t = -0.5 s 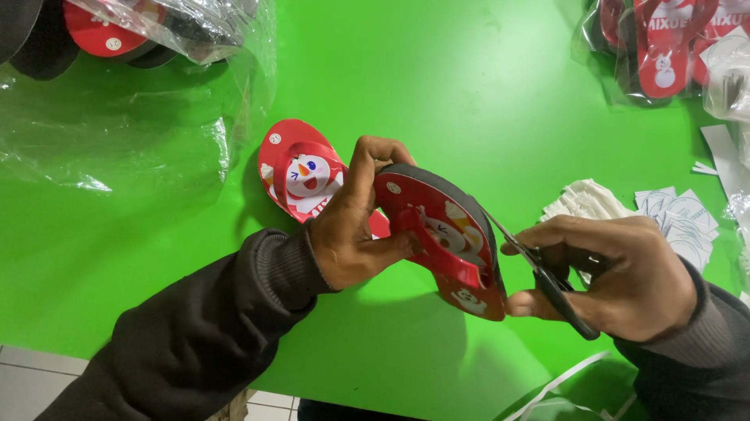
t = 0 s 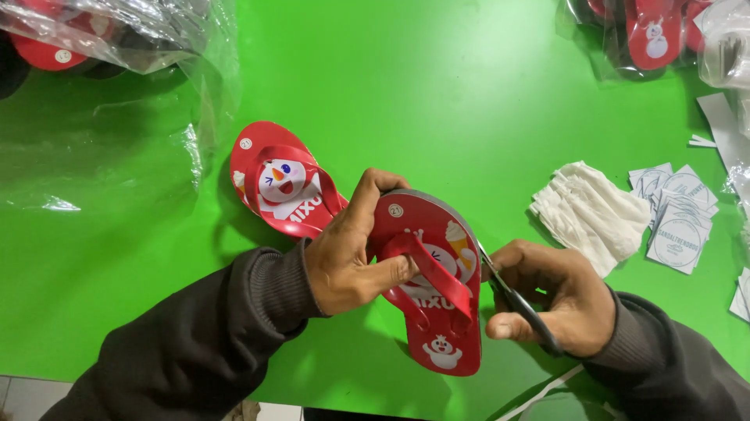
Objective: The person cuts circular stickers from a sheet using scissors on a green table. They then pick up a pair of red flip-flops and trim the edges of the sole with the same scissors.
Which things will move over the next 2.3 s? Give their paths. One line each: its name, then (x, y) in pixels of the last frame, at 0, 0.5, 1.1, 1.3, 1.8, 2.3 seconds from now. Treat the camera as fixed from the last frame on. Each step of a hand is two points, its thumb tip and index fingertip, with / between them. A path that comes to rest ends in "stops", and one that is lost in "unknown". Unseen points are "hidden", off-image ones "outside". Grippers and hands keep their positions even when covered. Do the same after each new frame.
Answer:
red flip-flop with snowman print: (431, 281) (430, 284) (425, 304) (430, 300) (481, 212) (430, 221)
black-handled scissors: (506, 292) (507, 284) (507, 246) (508, 241) (594, 207) (533, 263)
left hand: (421, 263)/(408, 205) (423, 265)/(410, 208) (439, 291)/(424, 212) (449, 312)/(437, 208) (418, 246)/(420, 213) (388, 202)/(380, 178)
right hand: (495, 330)/(480, 285) (498, 326)/(486, 288) (487, 285)/(485, 236) (489, 274)/(488, 232) (547, 242)/(560, 192) (502, 263)/(522, 229)

